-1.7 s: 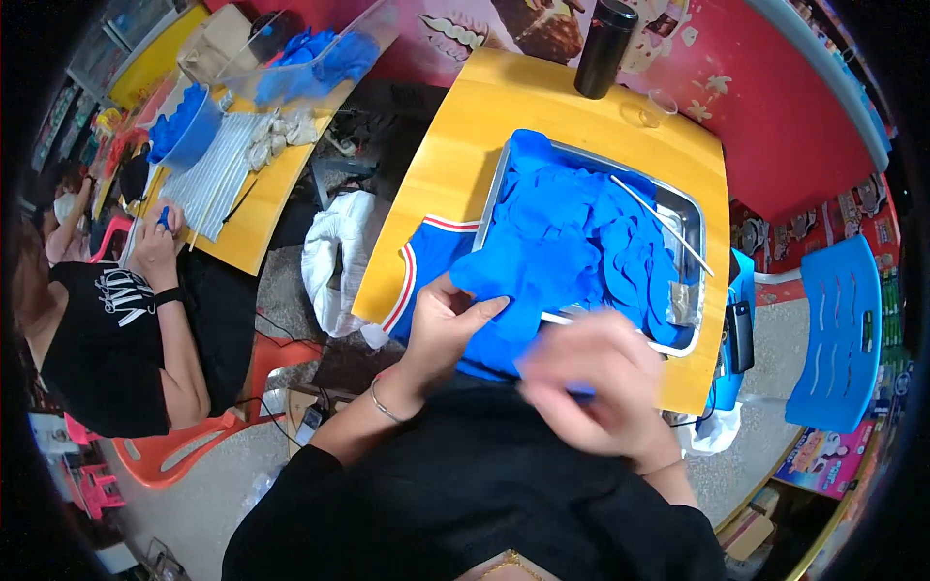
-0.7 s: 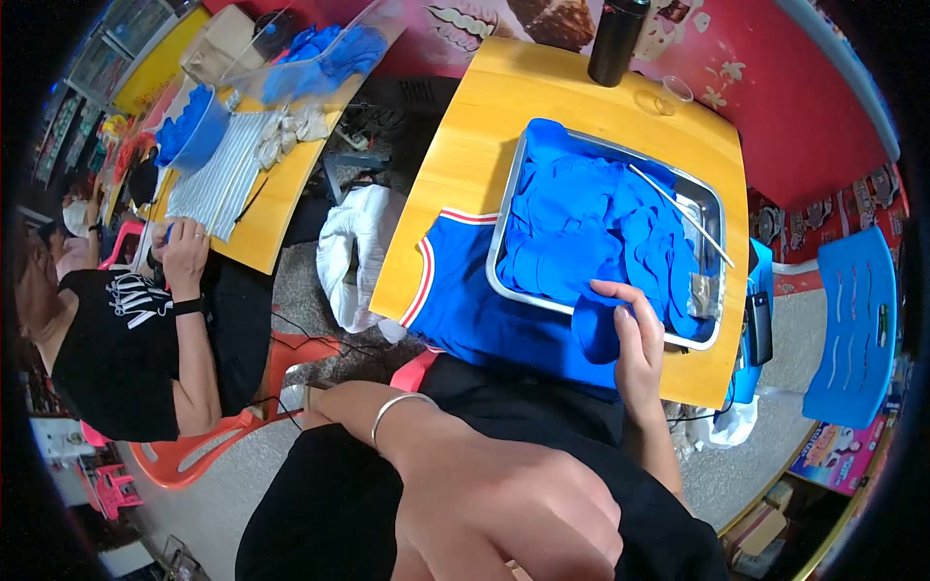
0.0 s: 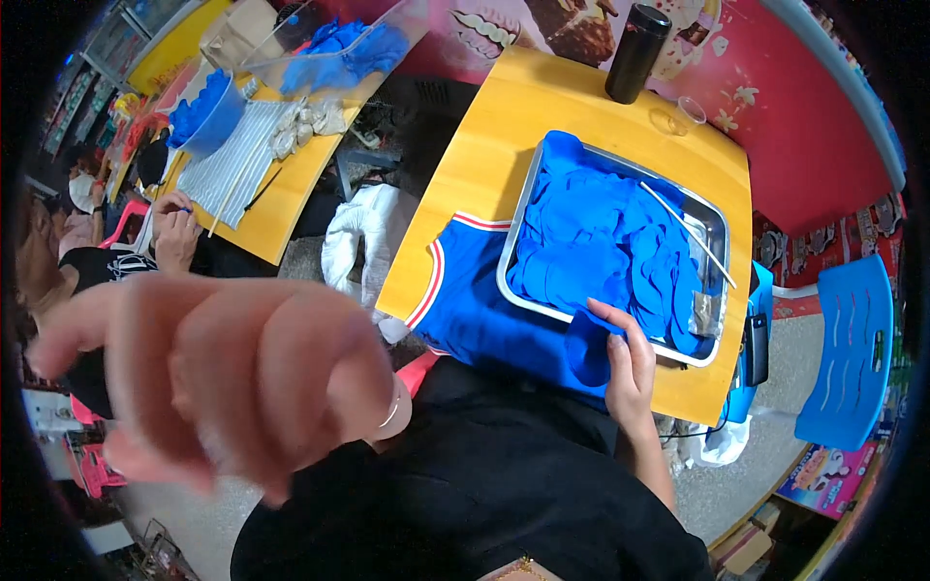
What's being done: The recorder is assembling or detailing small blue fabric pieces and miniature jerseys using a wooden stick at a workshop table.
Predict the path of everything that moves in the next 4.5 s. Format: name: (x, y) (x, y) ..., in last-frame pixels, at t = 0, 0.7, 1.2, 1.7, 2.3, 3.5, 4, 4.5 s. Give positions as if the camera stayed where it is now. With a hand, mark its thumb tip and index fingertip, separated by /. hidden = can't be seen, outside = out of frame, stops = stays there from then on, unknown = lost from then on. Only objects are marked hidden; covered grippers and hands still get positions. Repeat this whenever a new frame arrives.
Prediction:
small blue fabric piece: (590, 346) (567, 318) (568, 310) (575, 299) (578, 295) (559, 305) (564, 284) (560, 290)
left hand: (171, 480)/(148, 473) (567, 338)/(563, 313) (569, 347)/(566, 329) (570, 327)/(558, 297) (562, 328)/(554, 313) (555, 297)/(550, 293) (552, 291)/(544, 276) (553, 293)/(557, 286)
right hand: (620, 335)/(599, 303) (587, 330)/(590, 324) (579, 306)/(587, 307) (567, 314)/(574, 313) (568, 314)/(579, 323) (578, 291)/(584, 283) (573, 298)/(578, 290) (582, 289)/(588, 281)

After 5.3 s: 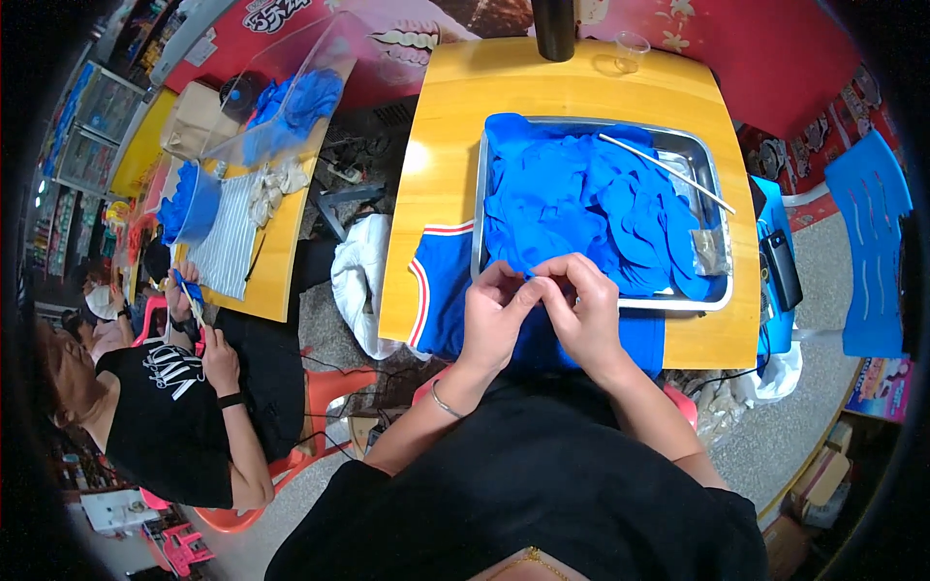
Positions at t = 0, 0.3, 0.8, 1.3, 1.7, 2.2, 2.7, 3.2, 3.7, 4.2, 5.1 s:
small blue fabric piece: (529, 276) (526, 272) (549, 251) (542, 258) (535, 252) (561, 258) (560, 244) (558, 250) (532, 274) (550, 266) (543, 270)
left hand: (544, 278)/(534, 269) (536, 274)/(530, 265) (530, 265)/(532, 251) (532, 253)/(538, 242) (521, 259)/(520, 259) (536, 261)/(535, 242) (545, 267)/(546, 268) (535, 260)/(533, 243) (534, 267)/(524, 265) (548, 274)/(547, 269) (547, 281)/(535, 263)
right hand: (546, 276)/(549, 269) (549, 271)/(552, 266) (560, 255)/(568, 248) (556, 255)/(565, 254) (556, 260)/(563, 250) (560, 256)/(564, 248) (570, 253)/(573, 248) (562, 263)/(571, 256) (555, 256)/(562, 253) (566, 244)/(572, 238) (564, 253)/(570, 247)

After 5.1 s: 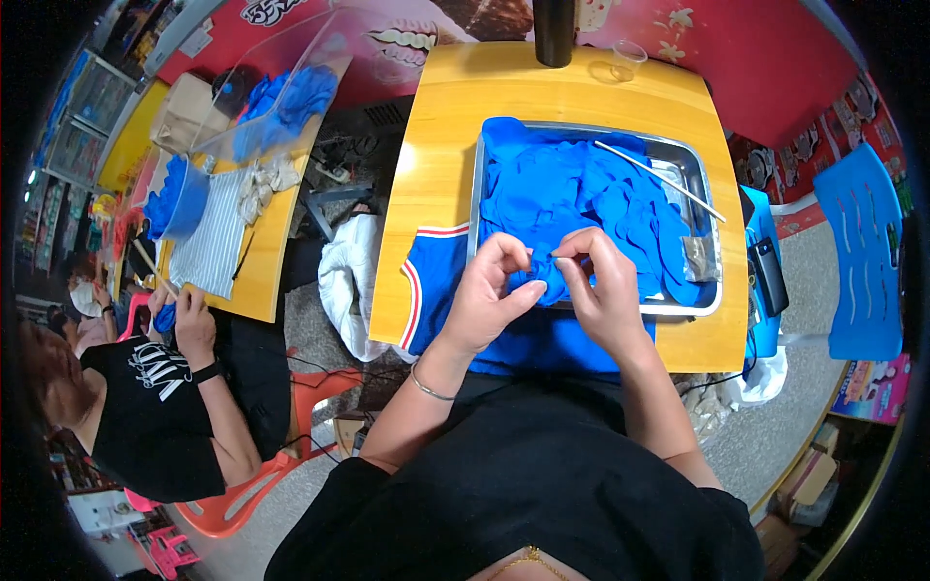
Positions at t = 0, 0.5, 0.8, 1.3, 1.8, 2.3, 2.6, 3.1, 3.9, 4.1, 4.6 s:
small blue fabric piece: (541, 273) (531, 278) (541, 279) (552, 282) (526, 269) (523, 262) (515, 266) (528, 261) (548, 280) stops
left hand: (545, 284)/(533, 267) (538, 276)/(527, 257) (548, 283)/(546, 263) (548, 279)/(548, 277) (517, 260)/(507, 268) (505, 253)/(505, 246) (496, 249)/(499, 244) (522, 270)/(513, 234) (566, 307)/(534, 304) (567, 316)/(530, 311) (560, 309)/(534, 308)
right hand: (561, 257)/(567, 251) (552, 282)/(558, 272) (558, 276)/(563, 270) (558, 263)/(565, 256) (544, 278)/(555, 260) (545, 264)/(556, 252) (537, 275)/(547, 260) (537, 271)/(540, 247) (559, 248)/(543, 245) (551, 255)/(536, 248) (548, 252)/(540, 243)

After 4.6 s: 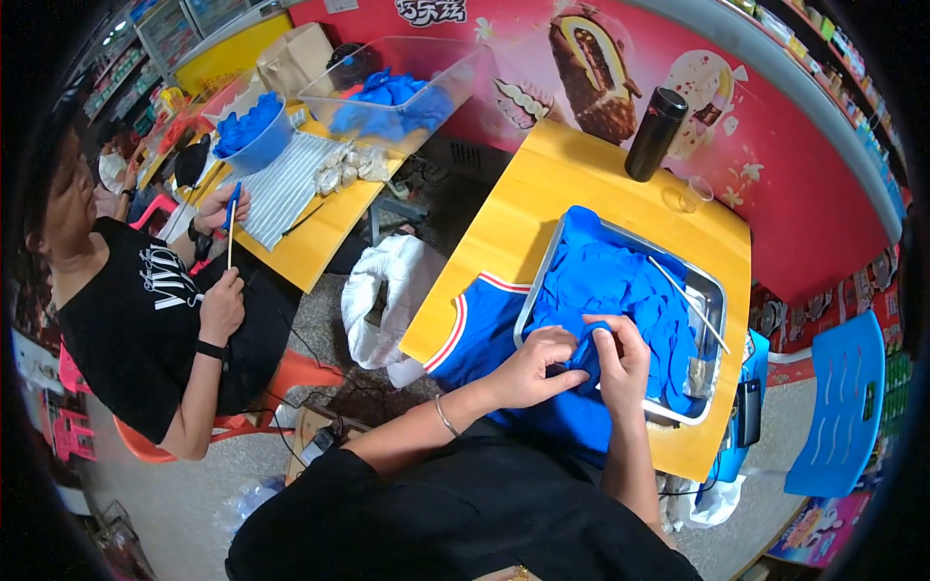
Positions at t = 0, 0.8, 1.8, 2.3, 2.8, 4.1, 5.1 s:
small blue fabric piece: (586, 352) (576, 354) (548, 345) (540, 328) (572, 356) (560, 337) (599, 326)
wooden stick: (690, 304) (690, 304) (690, 304) (690, 264) (601, 315) (584, 369) (629, 365)
left hand: (587, 380)/(565, 372) (568, 348)/(561, 344) (554, 344)/(549, 338) (546, 318)/(537, 312) (578, 339)/(572, 313) (586, 355)/(578, 323) outside
right hand: (597, 331)/(592, 321) (592, 342)/(603, 347) (665, 311)/(672, 300) (697, 309)/(700, 301) (586, 359)/(594, 343) (599, 382)/(596, 369) (632, 374)/(620, 365)

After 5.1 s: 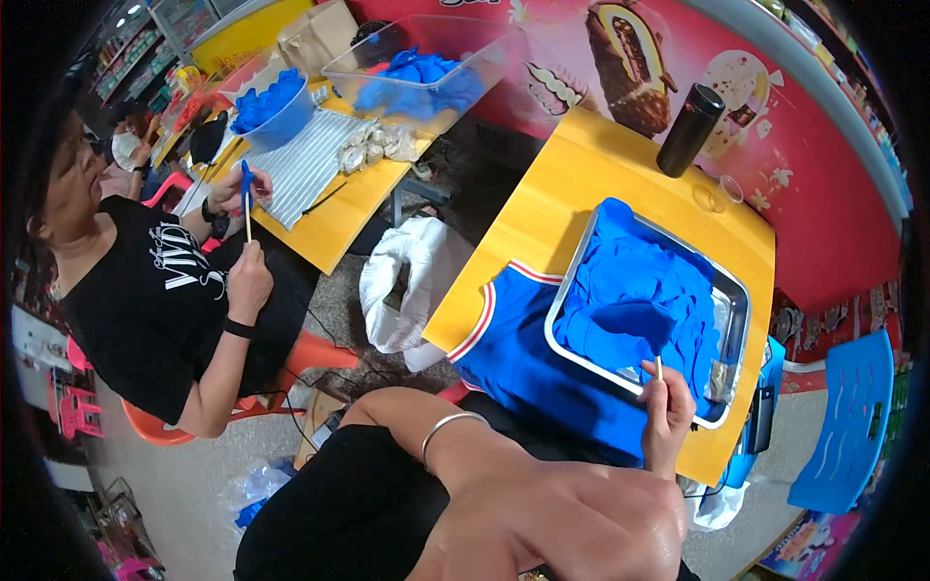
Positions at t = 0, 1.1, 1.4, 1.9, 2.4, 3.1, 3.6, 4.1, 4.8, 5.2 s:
small blue fabric piece: (631, 324) (625, 324) (624, 325) (606, 339) (593, 347) (592, 348) (592, 349) (595, 353) stops
wooden stick: (658, 366) (651, 365) (651, 366) (638, 372) (616, 375) (609, 378) (621, 369) (613, 383) (607, 378) (606, 389)
left hand: outside outside outside (638, 335)/(638, 292) (633, 341)/(637, 333) (631, 335)/(627, 327) (623, 327)/(629, 314) (625, 334)/(635, 318) (600, 305)/(627, 302) (587, 302)/(630, 311)
right hand: (660, 376)/(649, 365) (653, 376)/(643, 366) (654, 378)/(644, 369) (647, 383)/(637, 372) (626, 386)/(625, 373) (615, 392)/(607, 381) (625, 386)/(620, 373) (616, 390)/(606, 385) (609, 382)/(592, 379) (608, 392)/(589, 390)

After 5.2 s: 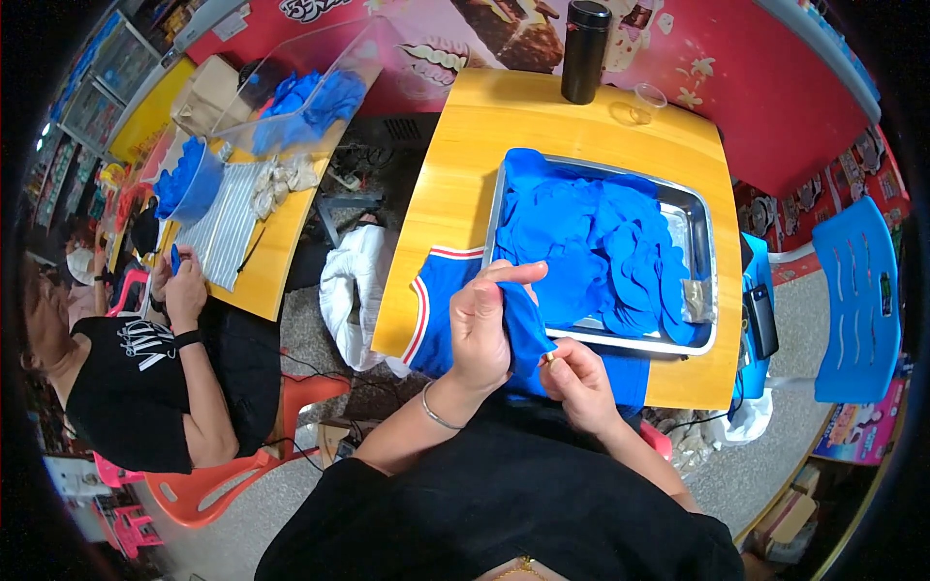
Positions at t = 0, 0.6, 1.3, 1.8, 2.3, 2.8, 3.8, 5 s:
wooden stick: (549, 356) (555, 353) (555, 364) (567, 338) (569, 337) (553, 349) (546, 340) (546, 348)
left hand: (480, 279)/(540, 270) (522, 316)/(542, 286) (519, 327)/(550, 306) (513, 292)/(545, 296) (527, 277)/(553, 297) (535, 273)/(557, 294) (491, 296)/(520, 283) (499, 330)/(525, 296)
right hand: (554, 358)/(535, 361) (555, 356)/(546, 353) (562, 367)/(547, 368) (575, 343)/(570, 336) (583, 343)/(585, 331) (584, 349)/(588, 343) (551, 345)/(545, 342) (547, 353)/(541, 353)

